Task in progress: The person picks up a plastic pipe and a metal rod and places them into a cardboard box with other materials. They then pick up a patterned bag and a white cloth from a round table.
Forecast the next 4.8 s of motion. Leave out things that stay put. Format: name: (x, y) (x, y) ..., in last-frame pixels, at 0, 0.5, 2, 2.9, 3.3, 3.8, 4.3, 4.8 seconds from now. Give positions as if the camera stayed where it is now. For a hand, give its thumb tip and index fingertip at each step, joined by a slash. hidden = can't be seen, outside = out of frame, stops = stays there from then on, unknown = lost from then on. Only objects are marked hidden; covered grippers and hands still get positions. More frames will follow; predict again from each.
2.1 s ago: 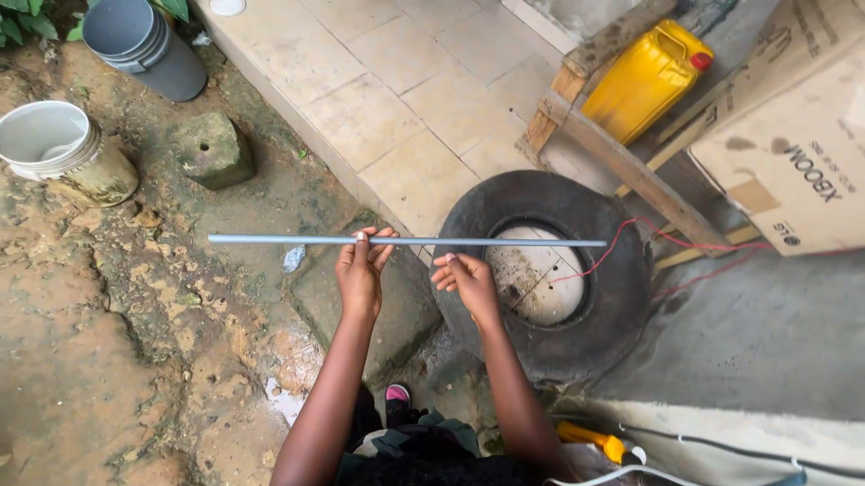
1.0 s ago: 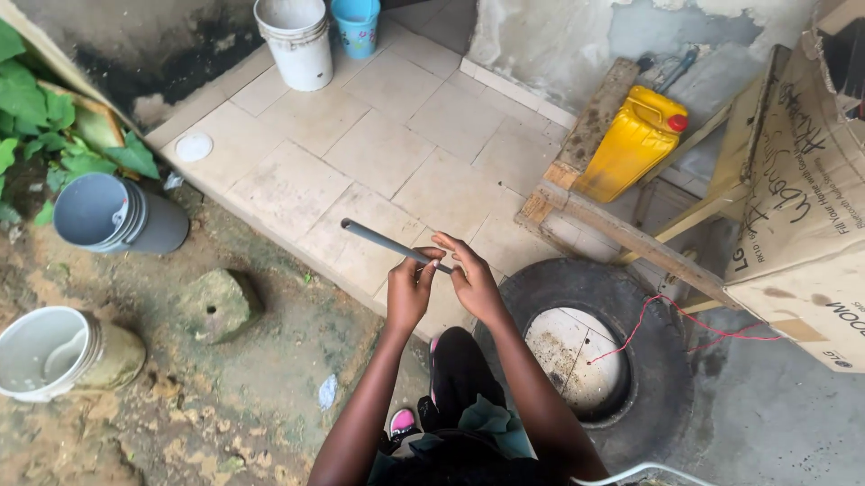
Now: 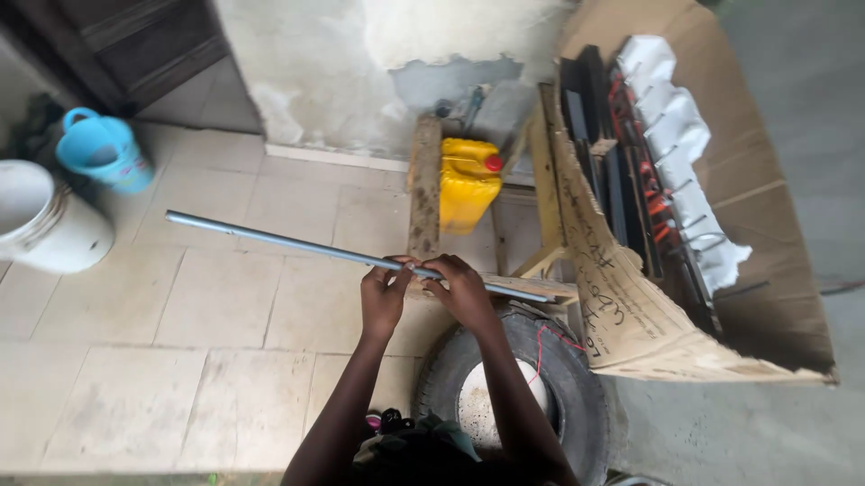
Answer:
gray plastic pipe: (365, 258) (452, 162) (642, 134) (636, 164) (635, 162) (629, 165) (633, 162) (650, 156)
left hand: (411, 265)/(413, 261) (471, 161)/(477, 162) (635, 155)/(639, 146) (622, 184)/(637, 180) (618, 187)/(636, 190) (625, 216)/(637, 221) (623, 214)/(639, 218) (648, 215)/(661, 216)
right hand: (425, 284)/(426, 269) (492, 178)/(501, 173) (653, 160)/(658, 162) (645, 184)/(652, 177) (644, 210)/(649, 201) (640, 303)/(636, 303) (643, 284)/(636, 281) (662, 272)/(657, 276)

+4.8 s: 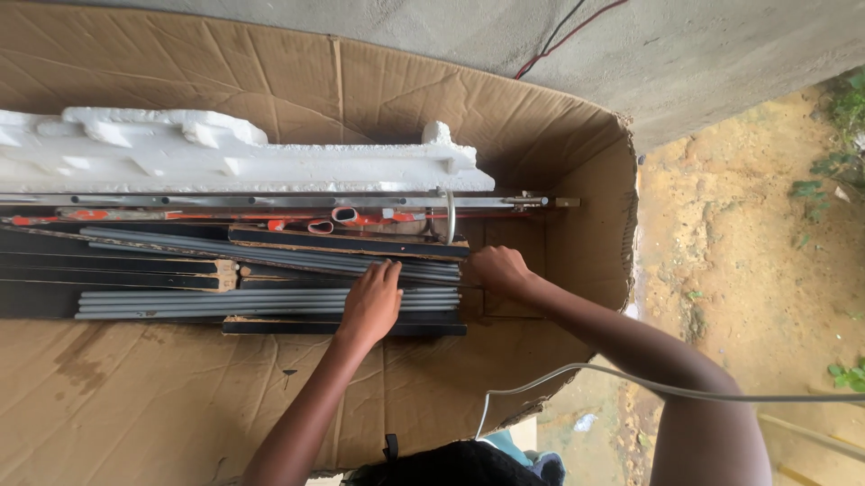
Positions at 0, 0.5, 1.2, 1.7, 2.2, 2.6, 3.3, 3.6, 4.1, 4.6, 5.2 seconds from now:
gray plastic pipe: (274, 252) (276, 293) hidden hidden hidden hidden hidden hidden hidden hidden hidden
left hand: (399, 289)/(395, 262) (414, 316)/(424, 301) outside outside outside outside outside outside outside outside outside
right hand: (474, 270)/(475, 273) (460, 330)/(451, 307) outside outside outside outside outside outside outside outside outside

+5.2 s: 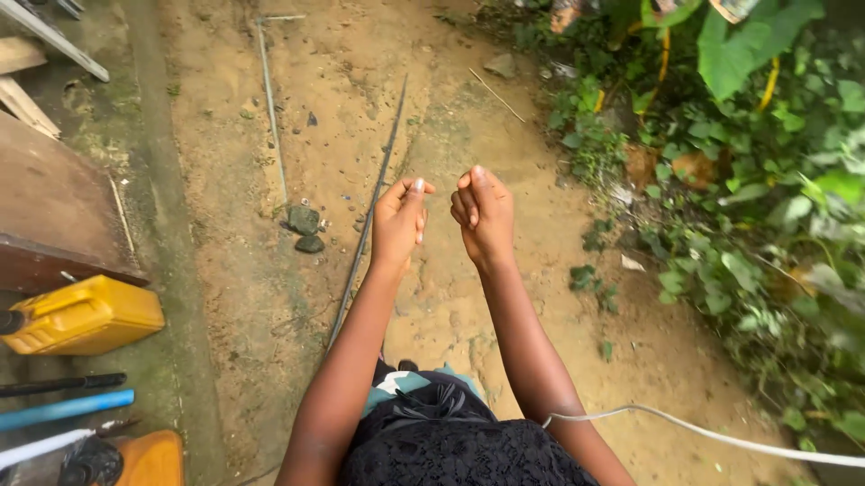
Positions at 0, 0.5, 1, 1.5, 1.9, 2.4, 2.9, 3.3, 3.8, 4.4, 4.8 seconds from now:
left hand: (419, 181)/(432, 193) (371, 17)/(402, 24) outside outside outside outside outside outside outside outside outside
right hand: (480, 169)/(465, 187) (367, 11)/outside outside outside outside outside outside outside outside outside outside

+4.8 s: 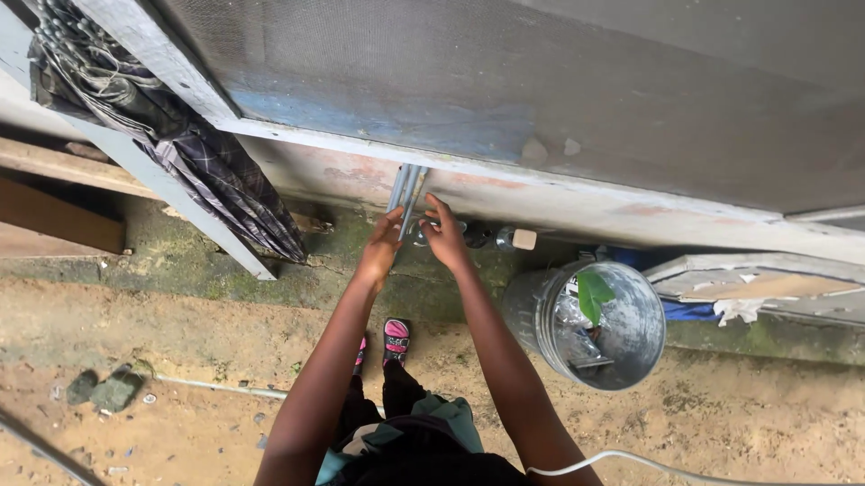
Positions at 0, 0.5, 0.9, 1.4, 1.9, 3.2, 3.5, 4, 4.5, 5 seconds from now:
gray rod with rusty patches: (411, 209) (409, 221) (417, 250) (410, 256) (291, 294) outside outside outside outside outside
left hand: (398, 227)/(402, 209) (420, 230)/(409, 206) (433, 250)/(427, 225) (423, 255)/(427, 254) (267, 320)/(292, 327) outside outside outside outside outside
right hand: (421, 223)/(428, 193) (414, 232)/(411, 210) (417, 252)/(415, 242) (406, 279)/(402, 272) (317, 341)/(317, 327) outside outside outside outside outside

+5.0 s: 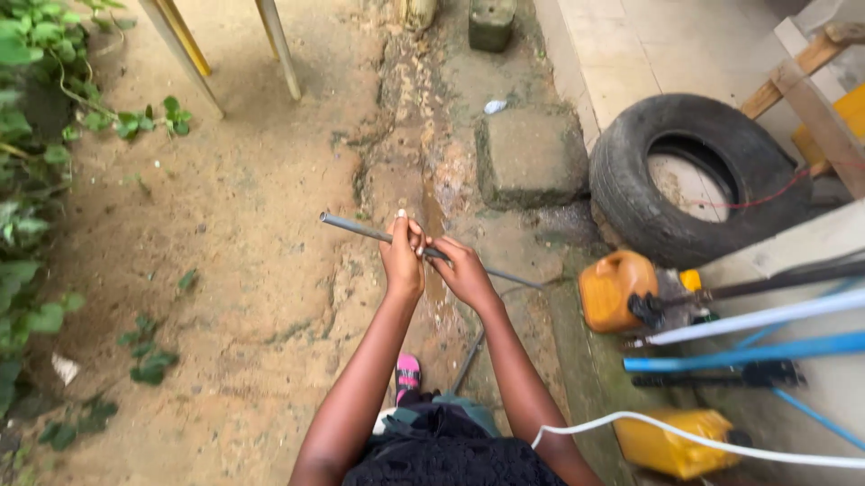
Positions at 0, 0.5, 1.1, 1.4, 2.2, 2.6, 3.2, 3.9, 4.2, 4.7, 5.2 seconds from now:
gray rod with rusty patches: (430, 251) (425, 139) (493, 40) (545, 23) outside outside outside outside outside outside outside
left hand: (400, 214)/(412, 234) (419, 102)/(429, 117) (511, 31)/(518, 38) (568, 12)/(575, 18) outside outside outside outside outside outside outside
right hand: (430, 262)/(426, 246) (451, 142)/(449, 136) (520, 42)/(525, 39) (584, 35)/(592, 35) outside outside outside outside outside outside outside

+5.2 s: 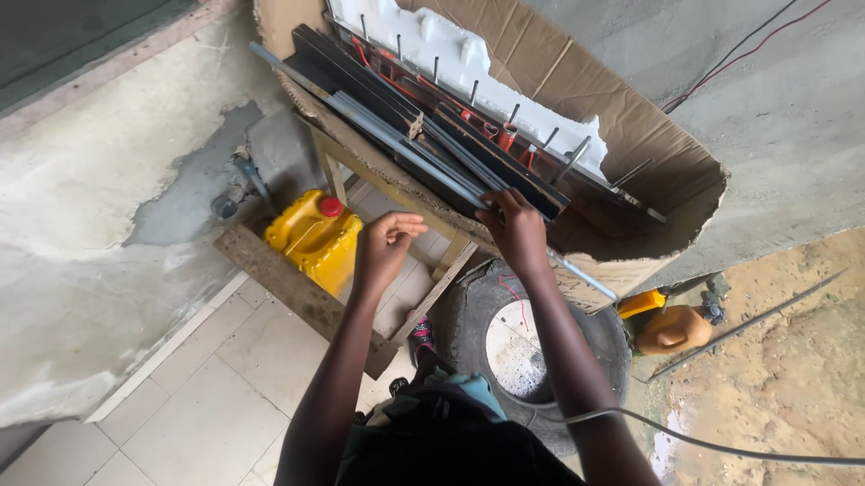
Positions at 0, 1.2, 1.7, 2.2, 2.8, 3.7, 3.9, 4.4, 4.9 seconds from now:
gray rod with rusty patches: (435, 173) (422, 136) (416, 132) (425, 141) stops
left hand: (405, 233)/(418, 220) (451, 170)/(447, 155) (450, 173)/(448, 168) (451, 173)/(453, 167) (455, 169)/(457, 162) (460, 175)/(462, 168) (459, 177)/(462, 170) (458, 178)/(461, 170) (478, 161)/(481, 149)
right hand: (480, 210)/(487, 197) (466, 154)/(462, 145) (478, 183)/(479, 178) (488, 188)/(485, 185) (483, 175)/(479, 173) (493, 183)/(492, 175) (496, 180)/(496, 173) (498, 178)/(499, 172) (505, 169)/(506, 158)

